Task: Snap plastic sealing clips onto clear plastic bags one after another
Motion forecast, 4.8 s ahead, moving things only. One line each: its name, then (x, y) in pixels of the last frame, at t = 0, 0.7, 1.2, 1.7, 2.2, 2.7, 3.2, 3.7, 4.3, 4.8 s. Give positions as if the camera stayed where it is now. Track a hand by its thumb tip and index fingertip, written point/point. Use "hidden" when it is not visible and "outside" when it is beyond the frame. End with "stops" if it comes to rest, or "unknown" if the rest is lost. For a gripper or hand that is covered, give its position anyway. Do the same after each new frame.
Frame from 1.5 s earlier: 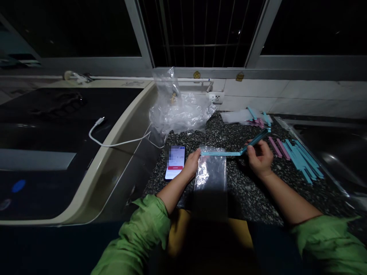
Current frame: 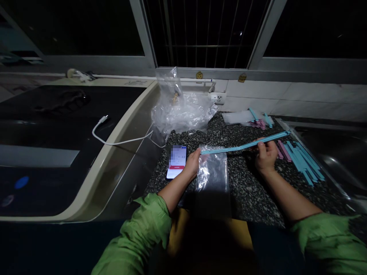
light blue sealing clip: (243, 147) (246, 149) (246, 150) (254, 145) (240, 151) (240, 154) (237, 155) (236, 155) (236, 154) (233, 155)
left hand: (202, 146)/(207, 153) (203, 147)/(209, 154) (203, 147)/(208, 154) (212, 156)/(210, 153) (210, 154)/(211, 151) (212, 154)/(211, 157) (207, 153)/(205, 157) (206, 154)/(205, 157) (208, 154)/(207, 159) (208, 155)/(207, 161)
right hand: (259, 140)/(257, 140) (245, 145)/(244, 142) (237, 153)/(238, 149) (242, 146)/(243, 145) (232, 152)/(234, 151) (230, 155)/(232, 154) (229, 156)/(231, 155) (232, 157)/(232, 155) (237, 155)/(237, 153) (233, 157)/(235, 156)

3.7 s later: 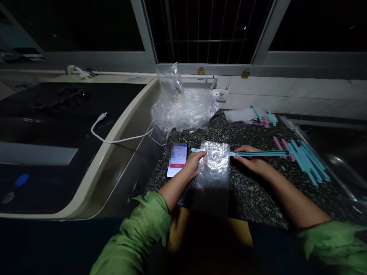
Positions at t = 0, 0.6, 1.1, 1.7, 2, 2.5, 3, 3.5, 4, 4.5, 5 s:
light blue sealing clip: (238, 154) (238, 153) (235, 154) (217, 153) (219, 151) (215, 150) (212, 151) (213, 152) (212, 151) (213, 153) (218, 160)
folded clear plastic bag: (213, 173) (215, 174) (215, 174) (208, 172) (211, 172) (212, 173) (215, 173) (215, 173) (214, 175) (213, 175) (210, 182)
left hand: (207, 152)/(206, 156) (209, 153)/(208, 157) (209, 154)/(208, 160) (202, 150)/(194, 161) (206, 152)/(199, 163) (208, 153)/(202, 163) (209, 154)/(205, 163) (212, 155)/(207, 163) (212, 154)/(208, 161) (208, 150)/(206, 155) (212, 154)/(210, 157)
right hand: (234, 156)/(233, 154) (239, 154)/(240, 152) (235, 156)/(237, 155) (223, 155)/(223, 152) (227, 155)/(225, 152) (227, 157)/(223, 153) (226, 157)/(221, 152) (226, 158)/(219, 154) (225, 158)/(218, 155) (224, 160)/(219, 156) (228, 156)/(227, 146)

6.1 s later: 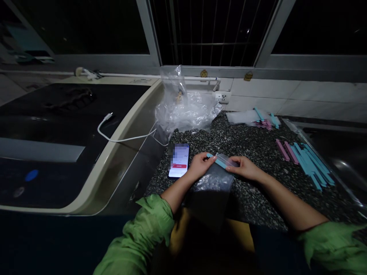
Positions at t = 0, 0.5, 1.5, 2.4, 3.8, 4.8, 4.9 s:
light blue sealing clip: (220, 163) (220, 162) (226, 157) (224, 158) (231, 150) (235, 147) (230, 150)
folded clear plastic bag: (212, 188) (212, 186) (214, 180) (216, 178) (223, 169) stops
smartphone with lit screen: (179, 160) (181, 156) (183, 148) stops
left hand: (218, 157)/(213, 163) (200, 166)/(189, 154) (218, 146)/(216, 149) (222, 154)/(215, 158) (225, 162)/(216, 168) (229, 163)/(220, 169) (229, 162)/(220, 168)
right hand: (225, 169)/(227, 169) (226, 168)/(229, 169) (230, 163)/(232, 164) (228, 162)/(229, 164) (236, 153)/(236, 153) (239, 152)/(239, 151) (237, 154)/(235, 153)

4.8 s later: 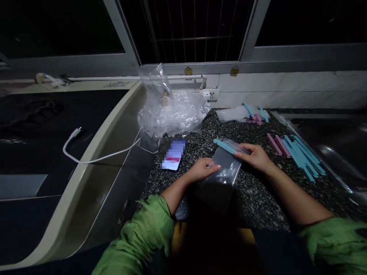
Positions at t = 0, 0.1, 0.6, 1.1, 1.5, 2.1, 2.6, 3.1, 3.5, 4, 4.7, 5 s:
light blue sealing clip: (228, 148) (224, 151) (219, 157) (214, 148) (212, 147) (206, 142) (202, 139) (205, 142) (216, 152) (210, 147) (249, 114) (254, 104)
folded clear plastic bag: (221, 171) (219, 174) (218, 177) (215, 169) (214, 168) (211, 163) (209, 160) (211, 163) (215, 173) (205, 169) (233, 123) (236, 113)
left hand: (223, 167)/(215, 173) (223, 166)/(215, 172) (222, 163)/(218, 168) (211, 152)/(213, 156) (209, 150)/(211, 154) (203, 146)/(206, 151) (199, 143)/(203, 149) (203, 147)/(207, 149) (213, 155)/(215, 158) (203, 150)/(202, 151) (220, 128)/(220, 128) (223, 120)/(213, 115)
right hand: (233, 153)/(232, 151) (230, 157)/(229, 154) (225, 162)/(226, 160) (222, 160)/(224, 163) (221, 160)/(224, 163) (219, 165)/(223, 169) (219, 173)/(229, 176) (225, 179)/(231, 180) (228, 155)/(229, 152) (221, 151)/(221, 151) (250, 122)/(250, 125) (253, 114)/(252, 117)

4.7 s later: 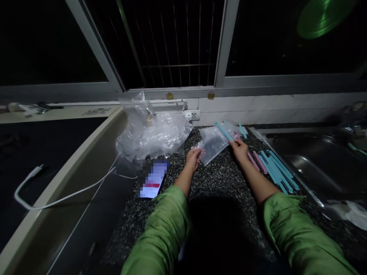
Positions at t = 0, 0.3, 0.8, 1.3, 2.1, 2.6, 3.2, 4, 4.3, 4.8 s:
light blue sealing clip: (225, 134) (230, 124) stops
folded clear plastic bag: (213, 143) (216, 132) stops
crinkled clear plastic bag: hidden hidden hidden (175, 144) (200, 162) (220, 183) (224, 198) (219, 176) (203, 161) (203, 201)
left hand: (201, 148)/(201, 148) (205, 139)/(196, 134) (207, 141)/(202, 133) (172, 158)/(165, 150) (181, 163)/(180, 157) (201, 189)/(205, 174) (201, 193)/(203, 191) (193, 163)/(191, 157) (187, 146)/(187, 144) (173, 225)/(176, 227)
right hand: (229, 140)/(230, 142) (232, 132)/(232, 135) (235, 131)/(238, 130) (182, 145)/(184, 147) (215, 168)/(218, 169) (234, 204)/(235, 207) (269, 266)/(267, 267) (217, 148)/(218, 150) (225, 175)/(219, 174) (219, 234)/(217, 234)

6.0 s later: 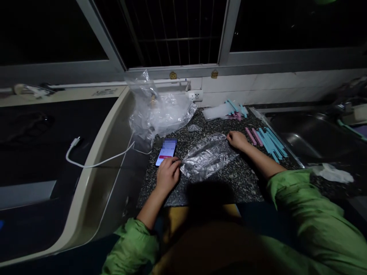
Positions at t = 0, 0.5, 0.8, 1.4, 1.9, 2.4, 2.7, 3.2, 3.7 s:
crinkled clear plastic bag: (208, 157) (206, 154) (205, 155) (213, 153) (207, 164) (204, 168) (206, 169) (205, 160) (205, 159)
left hand: (178, 166)/(182, 162) (200, 177)/(200, 180) (202, 180)/(201, 185) (212, 184)/(209, 175) (193, 192)/(196, 189) (192, 198)/(199, 196) (191, 186)/(198, 185) (195, 148)/(195, 151) (195, 170)/(194, 159)
right hand: (228, 136)/(227, 137) (227, 133)/(227, 135) (223, 133)/(223, 133) (219, 176)/(217, 177) (231, 184)/(228, 181) (223, 164)/(215, 164) (231, 171)/(218, 169) (224, 175)/(221, 173) (222, 170)/(223, 174)

